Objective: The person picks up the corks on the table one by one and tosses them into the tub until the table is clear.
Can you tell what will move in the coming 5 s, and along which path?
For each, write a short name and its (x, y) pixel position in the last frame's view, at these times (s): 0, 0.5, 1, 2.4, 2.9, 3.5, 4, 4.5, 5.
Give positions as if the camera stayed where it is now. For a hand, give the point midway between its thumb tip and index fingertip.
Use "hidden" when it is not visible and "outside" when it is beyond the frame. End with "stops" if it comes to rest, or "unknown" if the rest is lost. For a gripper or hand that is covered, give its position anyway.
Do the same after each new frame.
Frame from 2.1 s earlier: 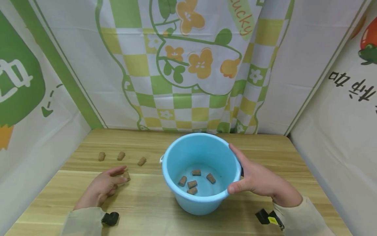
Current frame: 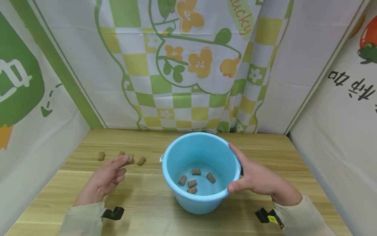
brown cork: (131, 159) (141, 145) (161, 136) (192, 140) (199, 190) stops
left hand: (127, 157) (137, 143) (159, 133) (189, 140) (193, 138) (151, 117) (95, 122) (83, 148) (88, 156)

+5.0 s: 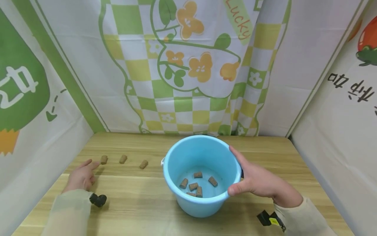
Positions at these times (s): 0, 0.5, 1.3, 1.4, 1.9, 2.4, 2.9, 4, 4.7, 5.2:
brown cork: (104, 159) (104, 159) (109, 161) (109, 160) (110, 155) (113, 149) (124, 134) (175, 137) (193, 140) (219, 188)
left hand: (92, 159) (100, 155) (107, 157) (106, 157) (106, 152) (109, 145) (121, 130) (173, 136) (190, 139) (182, 127)

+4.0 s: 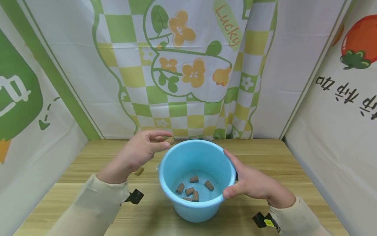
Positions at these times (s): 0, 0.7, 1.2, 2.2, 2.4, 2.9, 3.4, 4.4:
brown cork: (170, 141) (187, 144) (214, 191) stops
brown cork: (118, 166) (118, 166) (118, 166) (118, 166) (118, 166) (118, 166) (119, 165) (124, 155)
left hand: (167, 141) (184, 143) (177, 132) (114, 131) (108, 143) (100, 162) (114, 161) (122, 152)

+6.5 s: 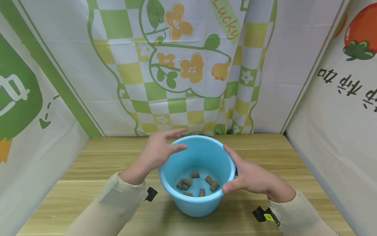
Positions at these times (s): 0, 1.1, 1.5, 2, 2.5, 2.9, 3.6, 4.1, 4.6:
brown cork: (140, 167) (140, 167) (140, 167) (141, 166) (143, 167) (141, 161) (160, 132) (180, 136) (189, 142)
left hand: (181, 138) (131, 155) (129, 162) (139, 163) (140, 164) (138, 158) (156, 131) (176, 137) (185, 142)

